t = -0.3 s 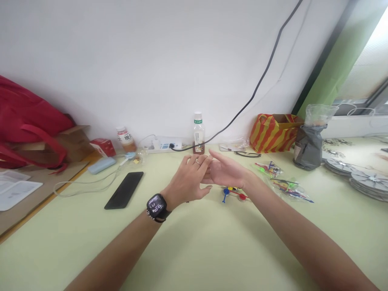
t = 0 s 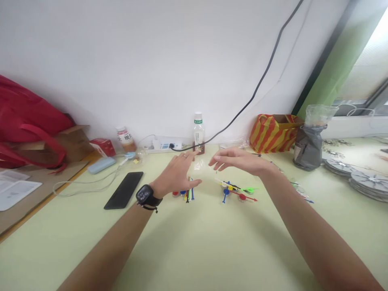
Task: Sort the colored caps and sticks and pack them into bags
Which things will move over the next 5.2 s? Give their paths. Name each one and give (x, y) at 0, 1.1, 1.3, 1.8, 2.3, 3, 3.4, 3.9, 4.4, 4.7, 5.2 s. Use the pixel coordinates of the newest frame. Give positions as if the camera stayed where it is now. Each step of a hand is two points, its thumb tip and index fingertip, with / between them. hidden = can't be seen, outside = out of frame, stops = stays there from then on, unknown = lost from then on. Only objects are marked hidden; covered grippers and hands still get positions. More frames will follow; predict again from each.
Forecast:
clear plastic zip bag: (198, 166) (185, 177) (186, 177) (188, 178) (190, 182) (189, 183) (191, 181) (193, 181) (204, 184) (201, 173) (207, 181)
yellow cap-and-stick spinner: (230, 188) (228, 168) (227, 155) (211, 156) (194, 180) (188, 188) (190, 187) (193, 188) (203, 186) hidden hidden
white cap-and-stick spinner: (225, 184) (225, 184) (225, 184) (225, 184) (225, 184) (221, 159) (218, 150) (211, 163) (208, 178) hidden hidden
black cap-and-stick spinner: (235, 188) (235, 188) (235, 188) (235, 188) (235, 188) (235, 188) (235, 188) (235, 188) (235, 188) (232, 182) (233, 149)
left hand: (201, 181)/(203, 153) (197, 181)/(200, 166) (198, 183)/(201, 168) (201, 183)/(205, 168) (201, 182)/(209, 175) (200, 180)/(208, 175) (201, 176)/(209, 171) (204, 176)/(212, 169) (206, 174)/(214, 171) (212, 181)/(208, 170) (214, 190)/(212, 177)
right hand: (216, 161)/(211, 166) (229, 163)/(235, 165) (228, 149)/(235, 156) (220, 155)/(217, 156) (223, 157)/(219, 158) (229, 161)/(230, 163) (229, 149)/(227, 146) (211, 165)/(210, 165) (226, 154)/(224, 151) (227, 179)/(224, 175) (235, 142)/(237, 143)

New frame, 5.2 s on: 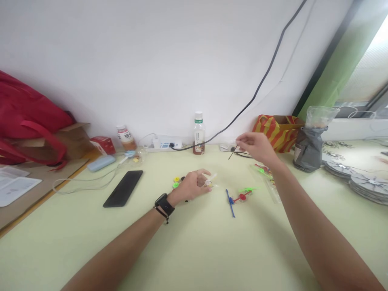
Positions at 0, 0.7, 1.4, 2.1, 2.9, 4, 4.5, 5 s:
clear plastic zip bag: (207, 181) (205, 181) (205, 178) (202, 173) (207, 180) (209, 177) (208, 177) (210, 179)
black cap-and-stick spinner: (233, 150) (217, 164) (212, 176) (208, 171) (213, 179) (215, 177) (214, 176) (217, 179)
green cap-and-stick spinner: (249, 191) (249, 191) (249, 191) (248, 187) (222, 146) (206, 169) (207, 175) (211, 176)
left hand: (214, 190)/(212, 177) (208, 187)/(213, 177) (213, 188)/(210, 177) (210, 181)/(208, 170) (215, 189)/(214, 177) (216, 185)/(214, 181) stops
right hand: (235, 142)/(237, 143) (220, 156)/(216, 159) (215, 160)/(220, 165) (245, 186)/(240, 184) (229, 145)/(228, 145) (218, 161)/(214, 163) (221, 151)/(231, 163) (210, 161)/(216, 175)

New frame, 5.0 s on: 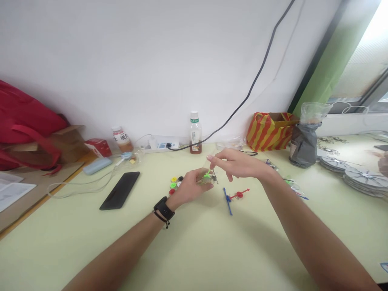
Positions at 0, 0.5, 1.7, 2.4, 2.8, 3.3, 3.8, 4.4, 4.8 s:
clear plastic zip bag: (207, 178) (205, 174) (205, 175) (204, 177) (200, 174) (202, 174) (200, 173) (201, 174) (203, 177)
black cap-and-stick spinner: (214, 178) (211, 173) (212, 173) (210, 177) (207, 173) (207, 173) (205, 171) (206, 173) (208, 176)
green cap-and-stick spinner: (207, 175) (203, 172) (203, 174) (201, 176) (198, 173) (199, 173) (196, 171) (199, 173) (200, 176)
blue cap-and-stick spinner: (228, 199) (228, 199) (228, 199) (228, 199) (229, 200) (227, 199) (222, 186) (230, 151) (228, 140)
left hand: (215, 185)/(215, 178) (212, 180)/(212, 172) (212, 181)/(211, 170) (211, 185)/(208, 172) (210, 181)/(204, 172) (211, 182)/(207, 173) (210, 177)/(205, 170) (210, 181)/(204, 171) (212, 184)/(207, 173)
right hand: (205, 160)/(212, 174) (206, 150)/(214, 166) (205, 151)/(215, 167) (225, 141)/(228, 151) (225, 194)/(224, 192) (223, 193)/(222, 193) (224, 186)/(217, 184) (228, 152)/(231, 154) (228, 135)/(232, 133)

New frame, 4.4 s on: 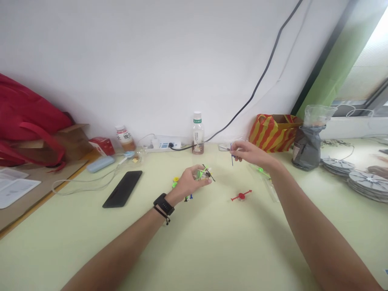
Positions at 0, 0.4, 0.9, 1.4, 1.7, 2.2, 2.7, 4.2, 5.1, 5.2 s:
clear plastic zip bag: (203, 175) (205, 177) (206, 177) (206, 177) (205, 177) (207, 178) hidden (207, 179) stops
black cap-and-stick spinner: (208, 174) (210, 177) (211, 177) (212, 176) (210, 176) (212, 177) hidden (212, 177) (218, 178) (218, 177)
green cap-and-stick spinner: (201, 174) (202, 177) (203, 177) (203, 176) (202, 176) (204, 177) hidden (206, 178) stops
blue cap-and-stick spinner: (232, 152) (232, 141) (218, 154) (217, 168) (215, 167) (218, 170) (219, 172) hidden (209, 166) (208, 168)
left hand: (212, 182)/(206, 172) (214, 184)/(209, 173) (214, 184)/(212, 173) (214, 184)/(212, 173) (213, 184)/(210, 172) (212, 184)/(214, 175) unknown
right hand: (230, 153)/(233, 155) (231, 136)/(236, 135) (224, 152)/(220, 147) (222, 157)/(219, 155) (220, 153)/(226, 163) (226, 154)/(223, 157) (231, 163)/(234, 168) unknown

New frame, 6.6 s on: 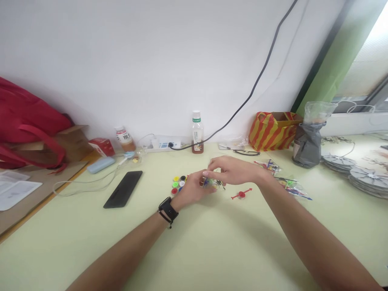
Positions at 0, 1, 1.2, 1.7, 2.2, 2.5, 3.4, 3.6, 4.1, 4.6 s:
red cap-and-stick spinner: (241, 194) (241, 194) (241, 194) (241, 194) (226, 145) (220, 145) (212, 161) (212, 165) (209, 174) (208, 180)
left hand: (216, 189)/(214, 183) (219, 192)/(210, 190) (218, 192)/(213, 188) (216, 190)/(213, 182) (219, 189)/(215, 176) (208, 163)/(210, 165) (207, 161)/(205, 160) (206, 160)/(206, 159) (203, 163)/(207, 162) (208, 185)/(209, 173)
right hand: (204, 176)/(214, 184) (204, 180)/(226, 188) (216, 166)/(223, 172) (240, 198)/(240, 194) (226, 145)/(223, 151) (218, 142)/(214, 148) (217, 162)/(214, 166) (222, 167)/(218, 175) (222, 174)/(216, 182) (210, 176)/(216, 181)

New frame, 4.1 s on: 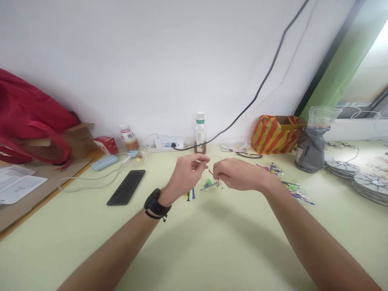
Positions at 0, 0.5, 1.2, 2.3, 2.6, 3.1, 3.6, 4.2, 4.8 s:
clear plastic zip bag: (210, 183) (208, 183) (209, 185) (212, 189) (214, 206) (212, 211) stops
yellow cap-and-stick spinner: hidden hidden hidden (212, 194) (215, 214) (208, 224) (208, 222) (210, 221) (213, 222)
black cap-and-stick spinner: (218, 184) hidden hidden (220, 188) (223, 208) (220, 216) stops
green cap-and-stick spinner: (208, 183) hidden hidden (206, 186) (211, 210) (212, 224) (209, 210) (211, 208) (213, 211)
blue cap-and-stick spinner: (207, 186) (204, 186) (204, 187) (205, 188) (206, 207) (204, 214) stops
red cap-and-stick spinner: (213, 175) (212, 180) (212, 184) (212, 185) (215, 203) (213, 210) (210, 209) (211, 207) (213, 207)
left hand: (207, 164)/(211, 163) (212, 185)/(212, 174) (209, 174)/(209, 178) (210, 176)/(209, 175) (210, 189)/(211, 189) (205, 190)/(207, 191) (199, 186)/(200, 180) (199, 187)/(201, 183) (202, 189)/(203, 186)
right hand: (225, 175)/(219, 182) (213, 177)/(219, 182) (210, 196)/(207, 189) (220, 161)/(219, 149) (213, 190)/(214, 186) (220, 188)/(217, 186) stops

